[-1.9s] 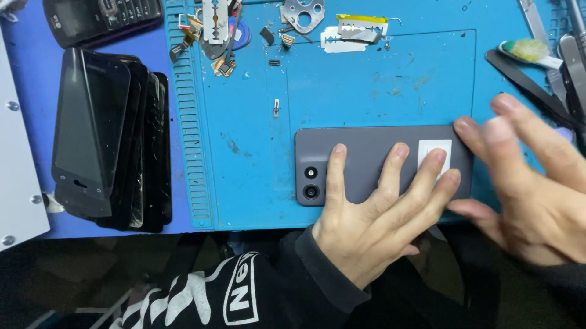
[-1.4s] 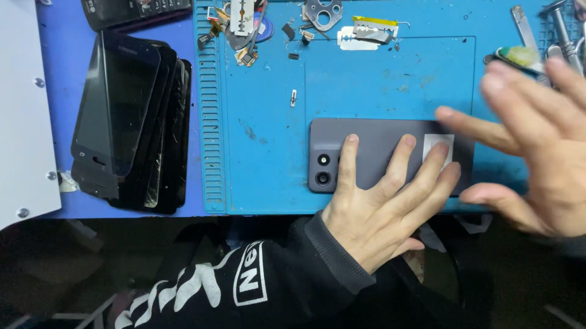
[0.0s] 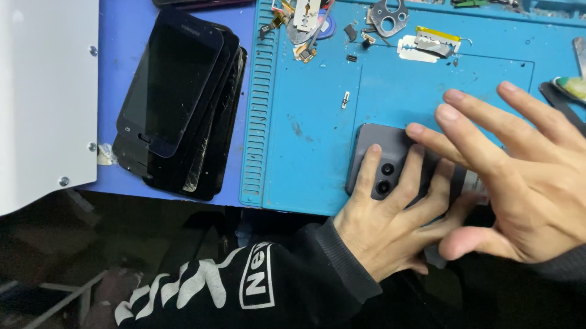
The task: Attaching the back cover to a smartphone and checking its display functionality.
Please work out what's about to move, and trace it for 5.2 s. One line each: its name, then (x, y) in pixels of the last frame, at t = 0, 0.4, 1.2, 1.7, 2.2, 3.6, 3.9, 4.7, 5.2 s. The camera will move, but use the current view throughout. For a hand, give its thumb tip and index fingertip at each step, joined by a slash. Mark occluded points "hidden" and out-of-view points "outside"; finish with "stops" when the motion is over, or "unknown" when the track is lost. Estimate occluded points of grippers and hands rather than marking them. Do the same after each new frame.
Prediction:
gray Motorola smartphone with back cover: (426, 169) (423, 164) (425, 168) (435, 172) (433, 169) (432, 169) (440, 170) (456, 187) (451, 200)
left hand: (426, 266)/(472, 198) (431, 262)/(463, 188) (418, 260)/(471, 196) (419, 266)/(477, 197) (426, 263)/(478, 195) (440, 254)/(467, 193) (423, 257)/(481, 194) (424, 276)/(508, 222) (407, 280)/(492, 221)
right hand: (440, 253)/(449, 112) (401, 232)/(397, 105) (420, 230)/(424, 116) (510, 235)/(550, 133) (503, 272)/(567, 108) (441, 238)/(459, 97) (510, 235)/(576, 118) (460, 293)/outside (480, 283)/outside

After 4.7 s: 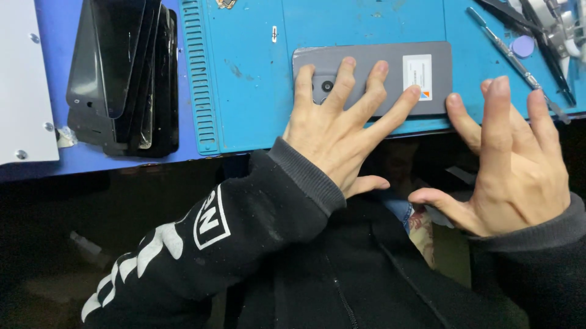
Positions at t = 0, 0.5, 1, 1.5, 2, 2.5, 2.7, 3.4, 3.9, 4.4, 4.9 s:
gray Motorola smartphone with back cover: (373, 80) (374, 94) (371, 99) (372, 103) (368, 98) (374, 91) (372, 91) (370, 92) (373, 87) stops
left hand: (379, 184)/(416, 87) (365, 193)/(411, 100) (330, 176)/(369, 88) (319, 166)/(366, 97) (317, 168)/(364, 92) (316, 160)/(368, 92) (315, 163)/(366, 89) (323, 162)/(347, 121) (343, 170)/(362, 123) (380, 157)/(384, 125) (374, 155)/(384, 125)
right hand: (417, 193)/(492, 89) (434, 181)/(512, 114) (436, 185)/(443, 133) (423, 196)/(428, 145) (361, 173)/(335, 139) (459, 164)/(466, 138) (468, 167)/(490, 129) (400, 176)/(387, 128) (451, 159)/(424, 125) (459, 161)/(424, 123) (468, 162)/(453, 124)

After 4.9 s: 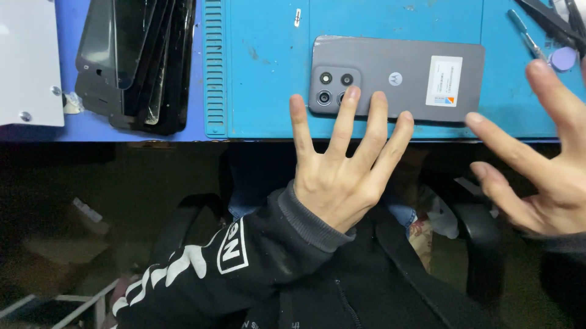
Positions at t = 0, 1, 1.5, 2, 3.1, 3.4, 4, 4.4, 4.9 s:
gray Motorola smartphone with back cover: (396, 80) (394, 80) (394, 80) (389, 85) (397, 86) (374, 102) (377, 100) (378, 96) (383, 100)
left hand: (386, 150)/(400, 119) (387, 155)/(425, 126) (384, 162)/(425, 138) (440, 172)/(471, 131) (437, 181)/(456, 108) (352, 199)/(344, 137) (335, 178)/(334, 110) (351, 190)/(366, 124) (353, 169)/(360, 117)
right hand: (487, 167)/(475, 125) (481, 177)/(482, 128) (478, 186)/(554, 103) (415, 203)/(401, 114) (411, 144)/(392, 45) (458, 164)/(451, 114) (368, 209)/(347, 136) (366, 212)/(351, 130) (382, 206)/(371, 137)

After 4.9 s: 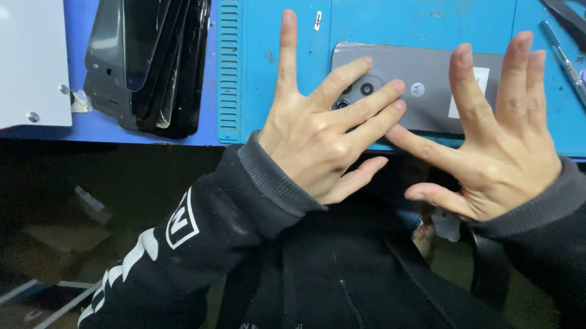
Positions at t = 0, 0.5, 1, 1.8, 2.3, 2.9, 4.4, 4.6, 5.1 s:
gray Motorola smartphone with back cover: (418, 89) (421, 89) (415, 90) (417, 90) (419, 91) (422, 92) (435, 78) (428, 87) (437, 94)
left hand: (378, 160)/(390, 106) (371, 155)/(388, 105) (366, 162)/(390, 102) (360, 158)/(388, 105) (357, 158)/(389, 106) (361, 161)/(391, 108) (412, 212)/(425, 87) (457, 202)/(506, 87) (471, 134)/(518, 97)
right hand: (405, 199)/(397, 128) (506, 192)/(494, 135) (404, 207)/(387, 130) (404, 209)/(388, 131) (470, 224)/(465, 145) (488, 210)/(485, 142) (510, 209)/(559, 121) (490, 193)/(530, 100) (490, 192)/(532, 96)

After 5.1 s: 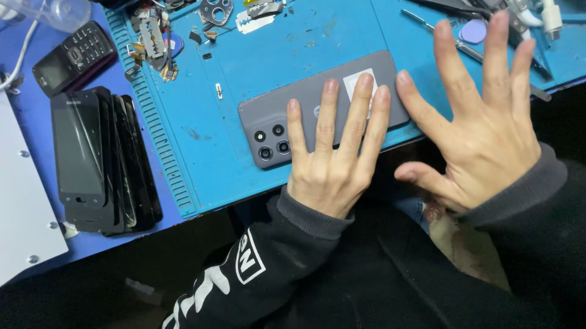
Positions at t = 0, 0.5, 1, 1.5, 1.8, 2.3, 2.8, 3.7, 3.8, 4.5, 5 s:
gray Motorola smartphone with back cover: (324, 110) (325, 109) (326, 109) (322, 109) (328, 105) (319, 106) (326, 102) (337, 97) (333, 97) (310, 120) (337, 98)
left hand: (369, 129)/(383, 88) (367, 127)/(383, 87) (370, 127)/(382, 89) (362, 125)/(375, 84) (369, 125)/(375, 81) (365, 128)/(378, 79) (366, 124)/(359, 78) (369, 119)/(356, 80) (368, 118)/(353, 79) (372, 128)/(352, 93) (377, 132)/(360, 99)
right hand: (394, 177)/(399, 80) (381, 128)/(395, 55) (389, 124)/(395, 53) (417, 160)/(422, 94) (393, 128)/(402, 64) (420, 123)/(433, 39) (418, 87)/(401, 31) (334, 119)/(311, 88) (303, 130)/(285, 95) (281, 158)/(260, 113) (343, 92)/(342, 75)

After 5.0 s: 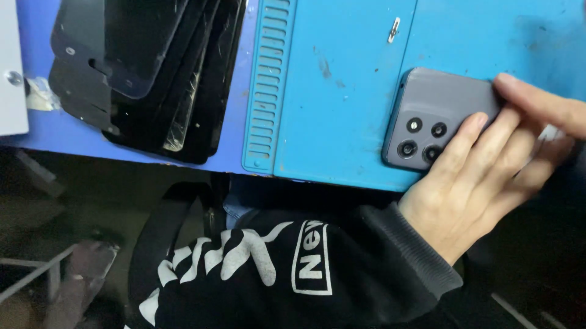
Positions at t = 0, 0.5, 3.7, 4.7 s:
gray Motorola smartphone with back cover: (481, 130) (493, 102) (497, 139) (499, 132)
left hand: (507, 196)/(530, 157) (413, 133)/(420, 108) (520, 192)/(551, 142) (502, 180)/(560, 143)
right hand: (501, 130)/(494, 104) (478, 108)/(521, 74) unknown

